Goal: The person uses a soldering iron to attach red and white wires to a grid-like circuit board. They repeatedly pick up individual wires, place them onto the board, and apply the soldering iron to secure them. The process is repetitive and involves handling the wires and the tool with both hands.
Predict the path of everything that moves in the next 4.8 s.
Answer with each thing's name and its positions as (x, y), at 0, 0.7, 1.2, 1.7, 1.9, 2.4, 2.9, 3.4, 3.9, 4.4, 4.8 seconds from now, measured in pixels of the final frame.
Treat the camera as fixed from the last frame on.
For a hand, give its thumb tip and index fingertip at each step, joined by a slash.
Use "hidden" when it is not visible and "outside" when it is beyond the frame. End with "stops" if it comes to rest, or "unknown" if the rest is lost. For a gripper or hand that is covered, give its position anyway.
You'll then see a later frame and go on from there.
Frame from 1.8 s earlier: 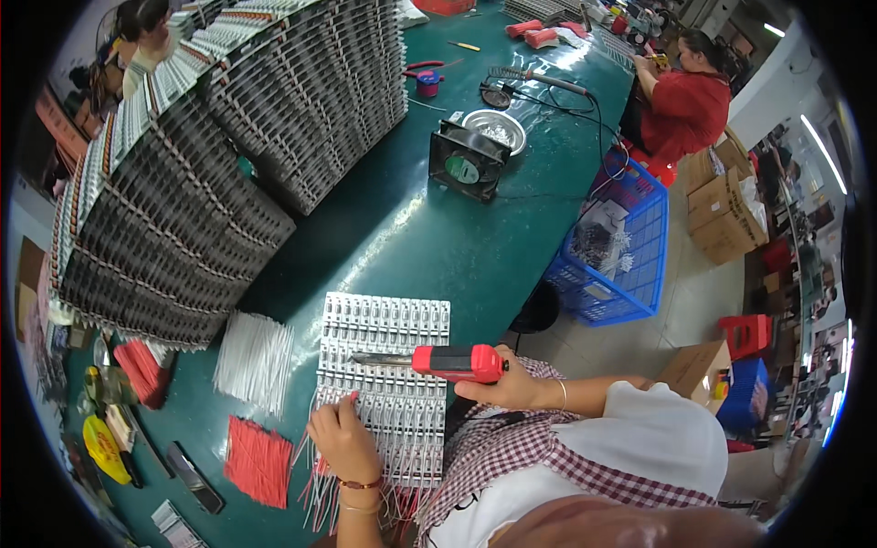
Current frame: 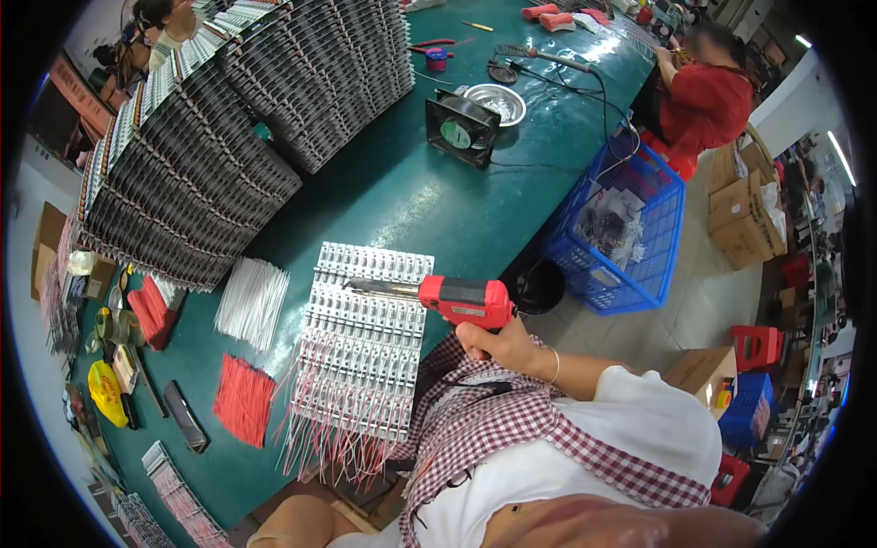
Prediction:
red soldering gun: (462, 297) (455, 302) (457, 293) (449, 271) (455, 278) (464, 310) (470, 324) (470, 322) (481, 309) (476, 313) (480, 323)
small bunch of red wires: hidden hidden (387, 489) (356, 389) (351, 371) (348, 342) (346, 343) (345, 342) (346, 342) (348, 344) (356, 344)
right hand: (455, 331)/(453, 329) (449, 332)/(448, 330) (457, 322)/(448, 316) (465, 293)/(434, 301) (466, 299)/(440, 301) (462, 338)/(454, 328) (464, 357)/(461, 347) (462, 356)/(466, 346) (475, 349)/(466, 335) (470, 346)/(462, 324) (474, 358)/(467, 333)

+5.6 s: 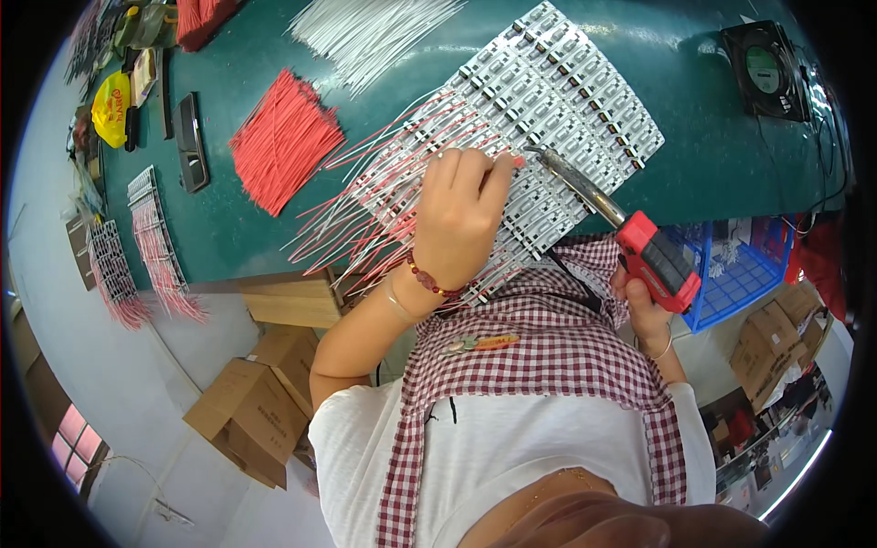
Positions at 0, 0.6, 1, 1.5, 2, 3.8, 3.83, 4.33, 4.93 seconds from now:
red soldering gun: (654, 256) (654, 260) (660, 264) (647, 269) (662, 274) (658, 285) stops
small bunch of red wires: (517, 162) (519, 163) (528, 173) (527, 174) (526, 172) (541, 190) (541, 190) (541, 192) (550, 198)
left hand: (494, 181)/(507, 157) (494, 184)/(510, 161) (502, 190)/(518, 168) (504, 195)/(520, 172) (506, 192)/(518, 172) (519, 206)/(539, 190) (518, 206)/(538, 190) (520, 206)/(538, 192) (529, 212)/(547, 197)
right hand: (621, 288)/(623, 248) (616, 289)/(619, 263) (624, 288)/(622, 267) (616, 289)/(617, 274) (627, 299)/(624, 281) (624, 304)/(625, 288) stops

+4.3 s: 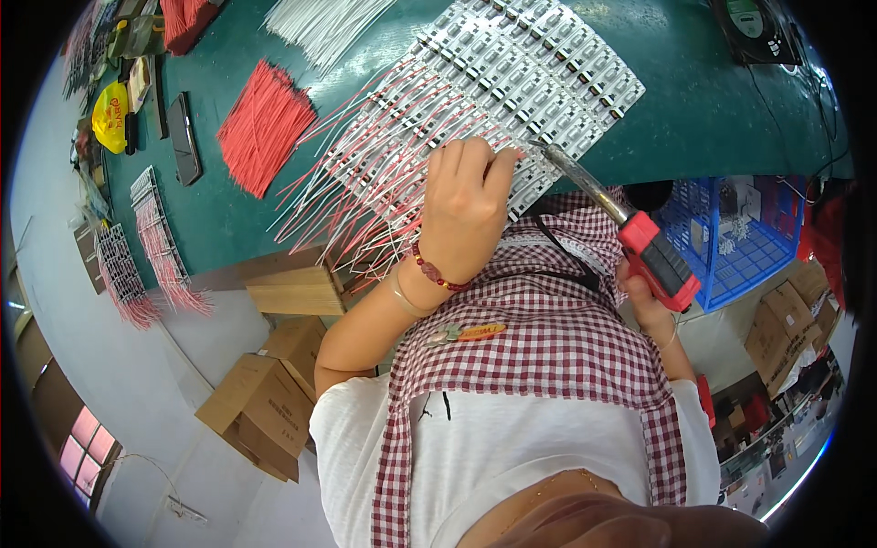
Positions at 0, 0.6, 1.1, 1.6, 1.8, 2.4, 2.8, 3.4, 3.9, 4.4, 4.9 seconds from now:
red soldering gun: (655, 255) (658, 256) (670, 264) (658, 266) (667, 271) (652, 268) (667, 274) (661, 278) (661, 282) (667, 276) (706, 145)
small bunch of red wires: (518, 155) (528, 161) (527, 159) (537, 170) (536, 169) (537, 168) (537, 168) (547, 178) (546, 179) hidden hidden
left hand: (497, 171)/(514, 154) (508, 177)/(525, 159) (513, 174)/(520, 159) (520, 184)/(534, 169) (523, 181)/(532, 171) (521, 185)/(534, 171) (525, 184)/(531, 173) (532, 187)/(540, 179) (532, 190)/(540, 182) (531, 188)/(537, 181) (384, 114)/(371, 121)
right hand: (618, 274)/(621, 256) (623, 279)/(623, 263) (634, 289)/(629, 275) (624, 288)/(624, 277) (630, 295)/(629, 281) (623, 286)/(626, 272) (632, 295)/(630, 281) (630, 297)/(628, 286) (625, 297)/(627, 286) (635, 295)/(631, 277) (710, 172)/(664, 135)

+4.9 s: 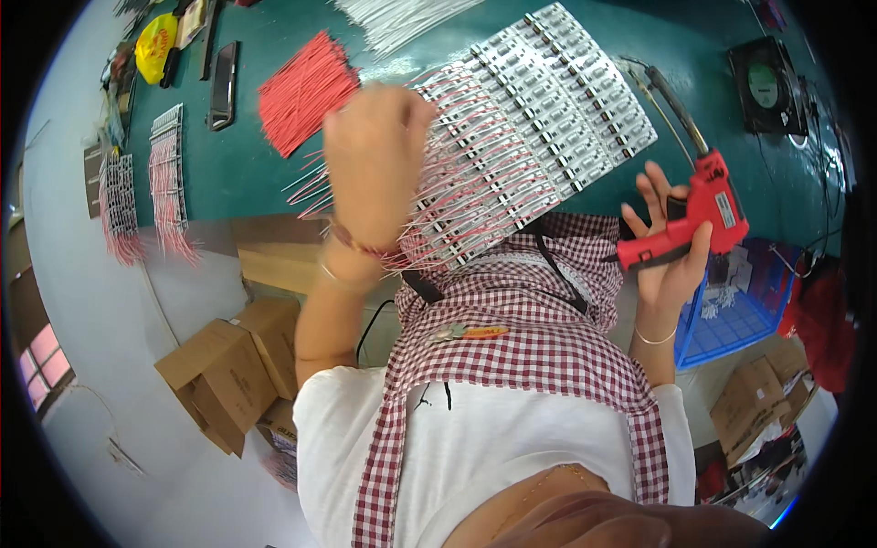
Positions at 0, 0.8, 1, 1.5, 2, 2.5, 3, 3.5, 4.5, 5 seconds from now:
red soldering gun: (711, 199) (698, 162) (694, 180) (695, 166) (707, 170) (714, 182) (725, 181) (734, 173) (720, 171) (724, 173)
white grid circuit board: (510, 137) (493, 142) (490, 149) (485, 144) (492, 145) (499, 145) stops
small bunch of white wires: hidden hidden hidden hidden outside outside outside (399, 0) outside outside
left hand: (432, 109)/(419, 112) (365, 44)/(350, 32) (443, 2)/outside outside (446, 4)/(436, 3) outside outside outside outside outside
right hand: (711, 223)/(675, 185) (697, 177)/(660, 153) (692, 198)/(654, 174) (693, 186)/(653, 166) (712, 191)/(669, 165) (733, 209)/(708, 183) (744, 208)/(719, 176) (742, 203)/(696, 168) (726, 195)/(683, 168) (727, 194)/(685, 168)

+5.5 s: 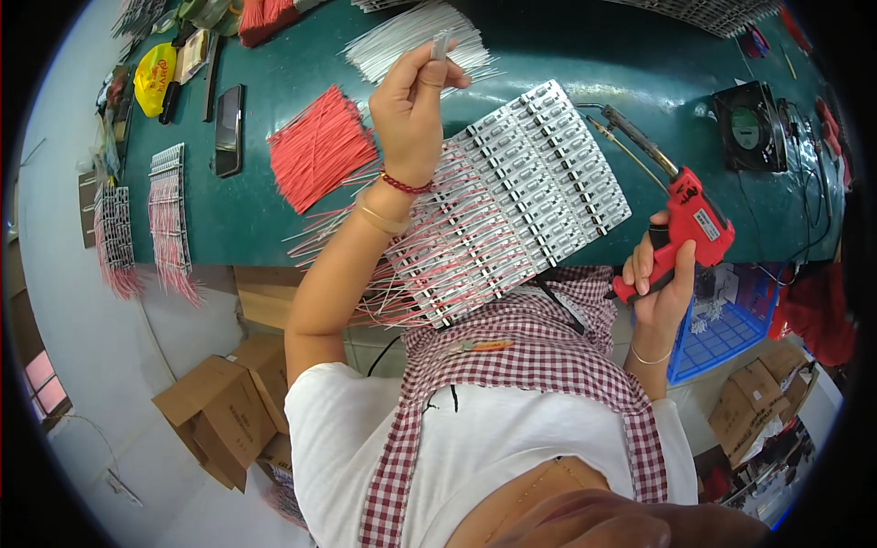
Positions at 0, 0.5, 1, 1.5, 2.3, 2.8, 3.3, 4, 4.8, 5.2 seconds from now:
red soldering gun: (695, 214) (652, 184) (629, 191) (645, 195) (629, 220) (637, 221) (645, 219) (639, 233) (638, 242) (648, 242)
small bunch of white wires: (440, 48) (445, 131) (442, 138) (440, 136) (449, 145) (451, 146) (450, 145) (457, 157) stops
left hand: (444, 62)/(454, 52) (480, 130)/(499, 113) (480, 135)/(501, 117) (481, 136)/(498, 117) (487, 144)/(505, 124) (487, 146)/(505, 126) (490, 145)/(505, 125) (495, 158)/(516, 135) stops
right hand: (698, 241)/(656, 213) (639, 210)/(619, 193) (596, 225)/(604, 222) (612, 228)/(615, 226) (597, 251)/(605, 239) (604, 248)/(610, 230) (615, 245)/(616, 221) (610, 258)/(606, 249) (604, 267)/(607, 251) (620, 266)/(618, 237)

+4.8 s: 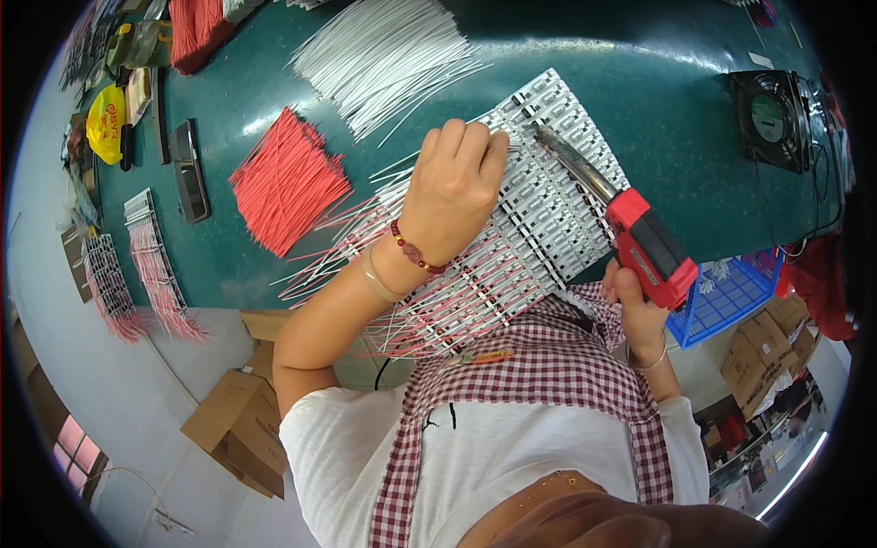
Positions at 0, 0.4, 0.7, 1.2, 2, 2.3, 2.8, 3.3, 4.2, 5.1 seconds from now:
red soldering gun: (647, 241) (659, 247) (647, 249) (655, 256) (655, 266) (656, 267) (648, 264) (638, 259) (649, 271) (639, 270)
small bunch of white wires: (441, 170) (442, 168) (447, 176) (448, 175) (457, 185) (457, 182) (460, 185) (459, 186) (467, 197) (469, 195)
left hand: (486, 162)/(505, 137) (488, 163)/(504, 135) (495, 175)/(514, 147) (493, 172)/(511, 144) (501, 184)/(522, 157) (502, 182)/(520, 157) (505, 183)/(521, 159) (504, 183)/(518, 158) (508, 195)/(529, 168) (513, 193)/(530, 168)
right hand: (612, 272)/(613, 250) (630, 278)/(625, 237) (616, 277)/(615, 257) (626, 288)/(623, 243) (624, 294)/(625, 252) (627, 296)/(626, 252) (618, 291)/(620, 254) (613, 288)/(616, 250) (622, 299)/(618, 262) (607, 295)/(610, 271)

